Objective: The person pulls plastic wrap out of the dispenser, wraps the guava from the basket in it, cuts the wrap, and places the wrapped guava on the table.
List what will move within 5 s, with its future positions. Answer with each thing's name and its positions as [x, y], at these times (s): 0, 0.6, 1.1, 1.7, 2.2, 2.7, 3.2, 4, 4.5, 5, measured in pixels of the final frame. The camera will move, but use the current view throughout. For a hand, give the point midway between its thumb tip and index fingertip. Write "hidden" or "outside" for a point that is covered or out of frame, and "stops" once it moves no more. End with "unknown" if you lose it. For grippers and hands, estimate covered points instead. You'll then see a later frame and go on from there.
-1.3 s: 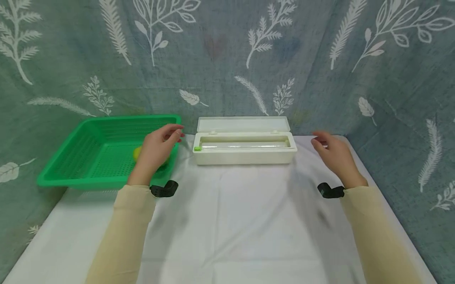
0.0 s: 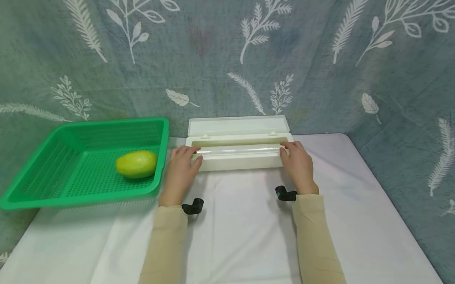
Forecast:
left hand: [193, 153] [195, 153] [196, 153] [197, 151] [196, 150] [199, 152] [207, 151] [203, 148] [201, 144] [197, 146]
right hand: [271, 146] [268, 150] [272, 147] [272, 146] [272, 143] [275, 140] [277, 139] [279, 136] [272, 142] [277, 137]

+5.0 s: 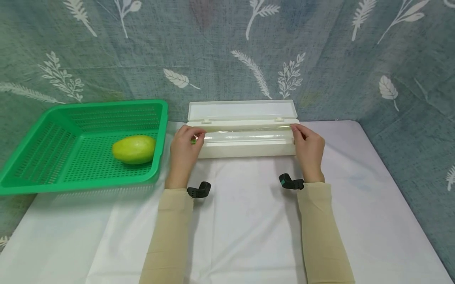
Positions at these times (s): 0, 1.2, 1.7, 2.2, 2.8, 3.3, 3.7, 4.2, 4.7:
left hand: [197, 133] [196, 129] [196, 126] [196, 126] [198, 126] [194, 123] [192, 121] [187, 119] [185, 118]
right hand: [284, 125] [280, 127] [282, 125] [285, 123] [287, 123] [290, 122] [293, 118] [298, 116] [305, 114]

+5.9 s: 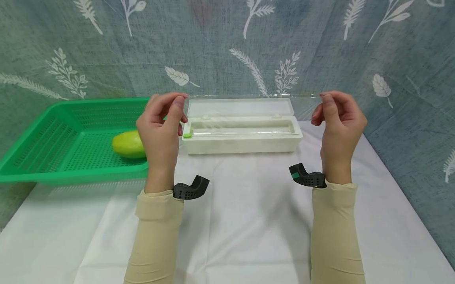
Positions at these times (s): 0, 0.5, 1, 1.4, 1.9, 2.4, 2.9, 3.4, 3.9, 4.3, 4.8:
clear plastic wrap: [250, 114] [251, 116] [250, 131] [247, 137] [250, 135] [255, 135] [259, 140] [256, 152] [264, 155] [267, 160] [260, 196]
left hand: [176, 97] [173, 102] [167, 125] [164, 134] [169, 135] [167, 134] [163, 138] [158, 150] [155, 155] [152, 165] [169, 245]
right hand: [312, 96] [321, 95] [319, 119] [314, 131] [326, 130] [337, 131] [351, 129] [354, 146] [372, 154] [381, 162] [358, 208]

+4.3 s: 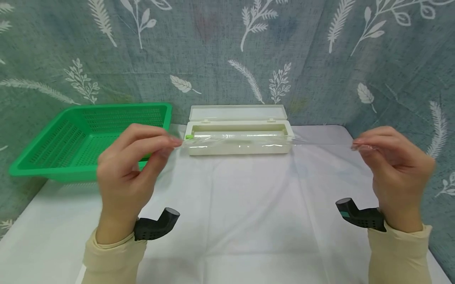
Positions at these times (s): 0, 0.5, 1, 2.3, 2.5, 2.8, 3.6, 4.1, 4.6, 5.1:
clear plastic wrap: [256, 142] [251, 173] [249, 194] [247, 196] stops
left hand: [165, 144] [177, 207] [186, 239] [199, 255] [198, 257] [198, 260] [198, 253] [197, 241] [201, 229] [203, 222]
right hand: [349, 146] [333, 186] [310, 215] [293, 244] [293, 247] [293, 250] [294, 240] [287, 229] [285, 226] [291, 233]

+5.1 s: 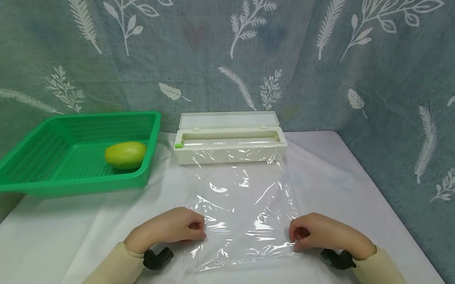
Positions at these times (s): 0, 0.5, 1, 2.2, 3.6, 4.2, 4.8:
left hand: [193, 236] [192, 238] [186, 213] [146, 149] [126, 147] [127, 148] [129, 151]
right hand: [286, 245] [294, 244] [291, 235] [286, 229] stops

